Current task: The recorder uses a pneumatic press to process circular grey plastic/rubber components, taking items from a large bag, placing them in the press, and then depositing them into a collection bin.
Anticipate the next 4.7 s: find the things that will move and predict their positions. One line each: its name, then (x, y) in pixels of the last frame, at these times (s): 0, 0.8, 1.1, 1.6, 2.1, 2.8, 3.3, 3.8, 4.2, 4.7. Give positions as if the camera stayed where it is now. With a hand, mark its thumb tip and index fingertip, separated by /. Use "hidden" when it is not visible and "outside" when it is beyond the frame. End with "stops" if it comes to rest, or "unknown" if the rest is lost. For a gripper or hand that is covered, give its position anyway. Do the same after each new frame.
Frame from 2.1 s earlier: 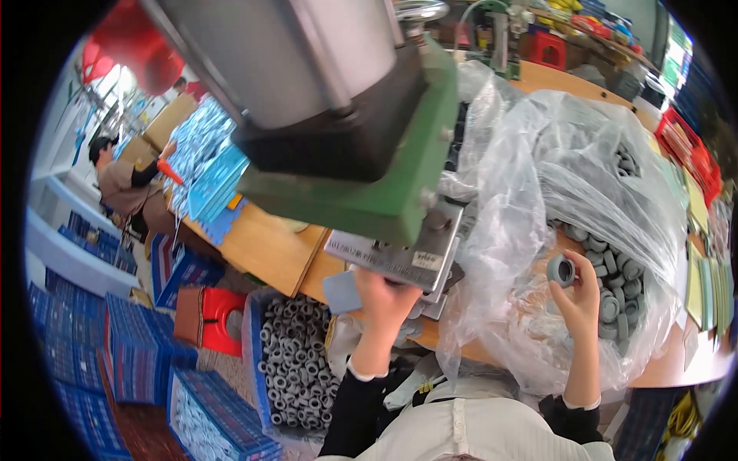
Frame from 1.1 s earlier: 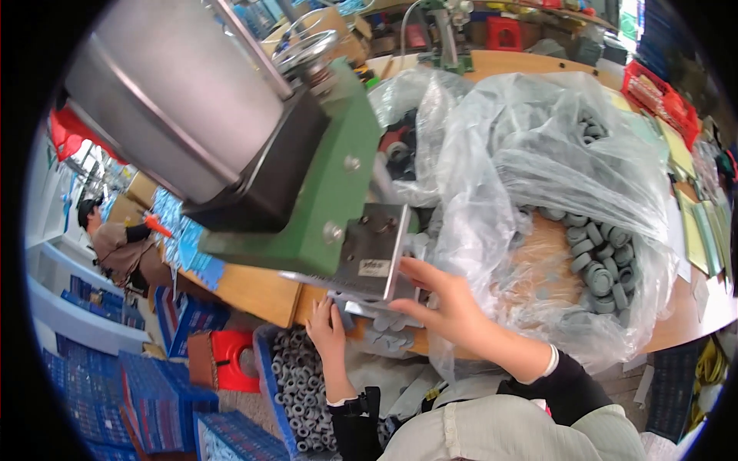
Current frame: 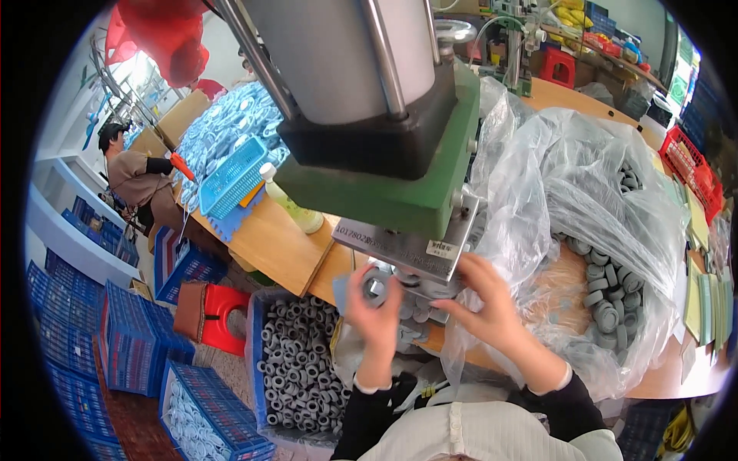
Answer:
grey rubber ring: (444, 286) (410, 276) (378, 295) (336, 318) (307, 334) hidden hidden hidden hidden hidden
grey rubber ring: hidden hidden hidden (552, 264) (417, 278) (414, 277) (427, 256) (445, 233) (297, 308) hidden
grey rubber ring: hidden hidden hidden hidden hidden hidden hidden hidden (580, 245) (463, 281)
left hand: (391, 283)/(369, 272) (363, 280)/(351, 270) (360, 280)/(348, 267) (432, 265)/(410, 248) (323, 323)/(296, 323) (360, 284)/(352, 272) (388, 278)/(365, 259) (455, 246)/(435, 227) (310, 296)/(282, 305) (372, 286)/(366, 275)
right hand: (442, 303)/(452, 262) (432, 296)/(437, 265) (544, 263)/(547, 252) (543, 282)/(556, 269) (428, 302)/(429, 267) (421, 283)/(423, 263) (563, 225)/(563, 213) (572, 224)/(580, 210) (582, 258)/(591, 236) (470, 305)/(481, 267)

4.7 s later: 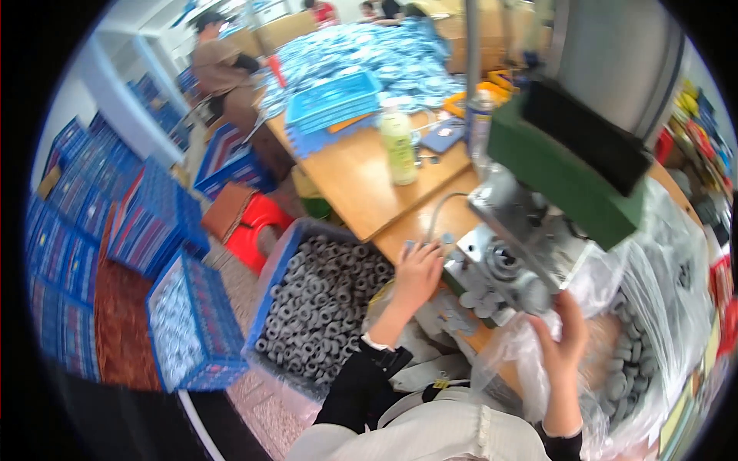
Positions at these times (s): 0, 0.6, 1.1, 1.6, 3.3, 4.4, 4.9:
grey rubber ring: (535, 296) (496, 271) (496, 271) (497, 265) hidden hidden hidden
grey rubber ring: hidden hidden hidden (586, 310) (489, 266) hidden hidden
grey rubber ring: hidden hidden hidden hidden hidden (610, 366) (591, 324)
left hand: (440, 263)/(439, 250) (426, 255)/(428, 244) (500, 275)/(490, 243) (514, 268)/(500, 247) (505, 270)/(495, 246) (426, 255)/(427, 242) (514, 258)/(501, 233)
right hand: (532, 321)/(557, 291) (520, 307)/(536, 285) (605, 308)/(614, 297) (575, 328)/(597, 296) (535, 319)/(566, 289) (599, 373)/(617, 365) (578, 340)/(604, 320)

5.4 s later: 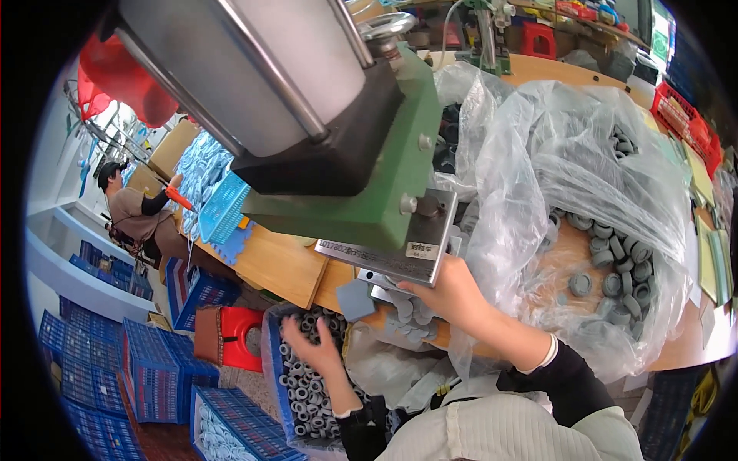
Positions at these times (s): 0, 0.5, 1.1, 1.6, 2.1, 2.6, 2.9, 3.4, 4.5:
grey rubber ring: hidden (582, 281) (513, 263) (404, 275) (407, 267) (411, 260) (312, 324) hidden hidden
grey rubber ring: hidden hidden hidden hidden (597, 248) (549, 266) (461, 276) (409, 260) (390, 279)
left hand: (318, 323)/(294, 320) (366, 292)/(354, 280) (410, 264)/(385, 256) (334, 299)/(318, 287) (359, 286)/(350, 272) (428, 254)/(400, 242) (330, 310)/(292, 318) (366, 297)/(361, 285) (412, 274)/(385, 260)
right hand: (404, 288)/(403, 263) (579, 290)/(586, 270) (517, 284)/(523, 245) (407, 287)/(412, 264) (597, 262)/(608, 245) (544, 278)/(558, 253) (466, 296)/(473, 252) (410, 281)/(420, 263) (556, 275)/(565, 255)

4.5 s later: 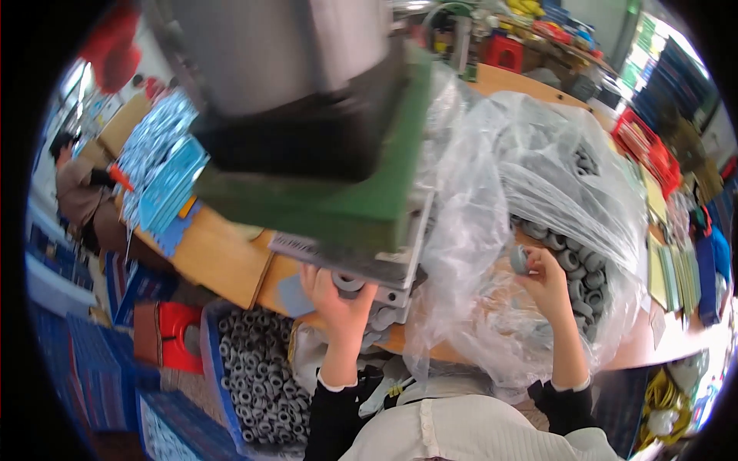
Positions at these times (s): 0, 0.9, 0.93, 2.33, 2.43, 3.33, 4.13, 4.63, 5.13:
grey rubber ring: hidden hidden hidden (352, 278) (352, 278) (332, 296) hidden hidden hidden
grey rubber ring: hidden hidden hidden (520, 255) (520, 255) (406, 288) hidden hidden hidden
grey rubber ring: hidden hidden hidden hidden hidden hidden (509, 230) (516, 271) (465, 278)
left hand: (371, 275)/(343, 258) (291, 293)/(288, 281) (293, 292)/(289, 279) (304, 288)/(297, 274) (305, 290)/(299, 277) (339, 295)/(313, 284) (305, 288)/(302, 277) (378, 257)/(352, 236) (257, 340)/(222, 351)
right hand: (517, 280)/(527, 262) (485, 272)/(495, 249) (516, 269)/(527, 248) (406, 303)/(415, 259) (466, 278)/(480, 241) (414, 310)/(418, 273) (524, 239)/(519, 227) (510, 285)/(523, 262) (360, 288)/(360, 266)

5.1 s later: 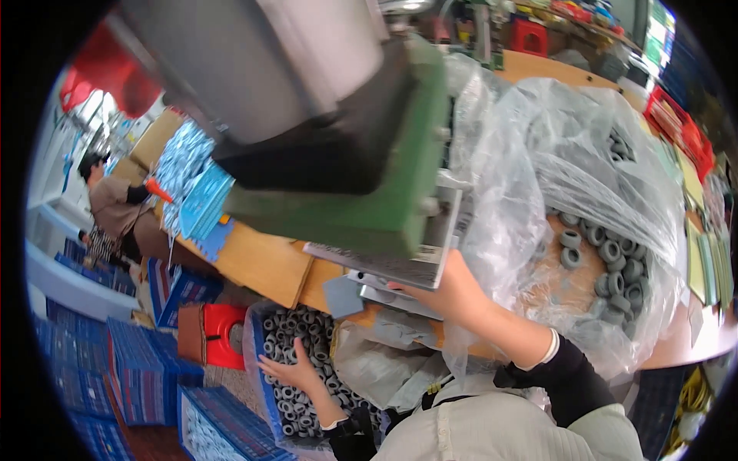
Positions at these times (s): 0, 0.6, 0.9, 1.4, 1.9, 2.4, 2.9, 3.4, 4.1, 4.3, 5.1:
grey rubber ring: (499, 272) (428, 281) (392, 284) (289, 353) hidden hidden hidden hidden hidden hidden hidden
grey rubber ring: hidden (540, 246) (567, 259) (523, 264) (466, 270) (401, 274) (379, 273) hidden hidden hidden hidden
grey rubber ring: hidden hidden hidden hidden hidden hidden (515, 269) hidden hidden hidden (276, 332)
grey rubber ring: hidden hidden hidden hidden hidden hidden hidden (570, 263) (569, 249) (548, 263) hidden
left hand: (297, 337)/(261, 349) (346, 290)/(341, 276) (407, 275)/(380, 251) (299, 340)/(270, 346) (336, 290)/(332, 274) (401, 273)/(379, 254) (394, 264)/(374, 260) (296, 341)/(272, 342) (363, 284)/(340, 267) (408, 263)/(389, 245) (286, 320)/(259, 325)
right hand: (395, 285)/(394, 263) (532, 259)/(542, 238) (557, 276)/(574, 246) (392, 288)/(391, 268) (526, 229)/(525, 218) (535, 235)/(543, 215) (515, 293)/(507, 260) (399, 287)/(397, 262) (563, 259)/(577, 235) (553, 275)/(556, 255) (427, 295)/(431, 256)

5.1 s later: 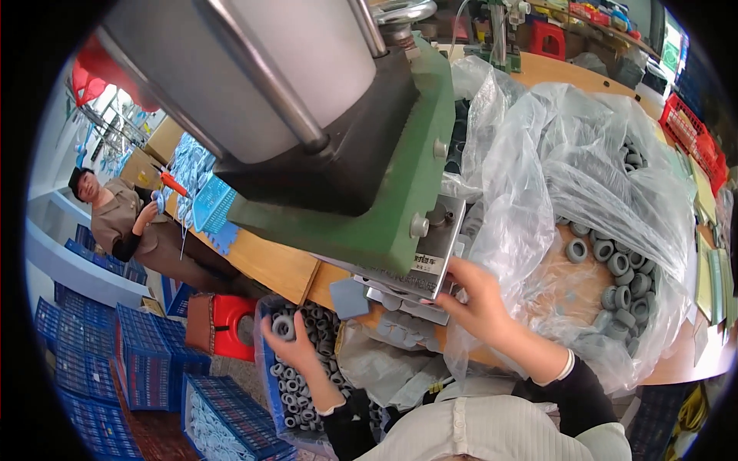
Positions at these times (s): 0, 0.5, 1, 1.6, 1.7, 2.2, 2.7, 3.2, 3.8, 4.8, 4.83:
grey rubber ring: hidden hidden hidden (513, 262) (486, 280) (454, 280) (423, 278) (396, 277) hidden hidden hidden
grey rubber ring: (577, 250) (577, 250) (577, 250) (577, 250) (577, 250) (577, 250) (570, 244) (526, 288) (400, 283) (396, 283) (391, 285)
grey rubber ring: hidden hidden hidden hidden hidden hidden hidden hidden hidden (525, 283) (504, 289)
left hand: (294, 317)/(268, 320) (348, 283)/(344, 272) (501, 206)/(488, 198) (386, 249)/(359, 252) (393, 260)/(363, 255) (297, 339)/(268, 344) (352, 290)/(351, 279) (421, 264)/(395, 242) (332, 305)/(305, 296) (423, 268)/(392, 247) (416, 272)/(385, 253)
right hand: (430, 302)/(436, 264) (436, 291)/(442, 266) (502, 248)/(510, 232) (505, 279)/(522, 246) (482, 305)/(496, 259) (400, 295)/(399, 271) (562, 256)/(573, 235) (515, 308)/(534, 260) (406, 294)/(410, 273) (520, 298)/(536, 263) (502, 306)/(516, 267)

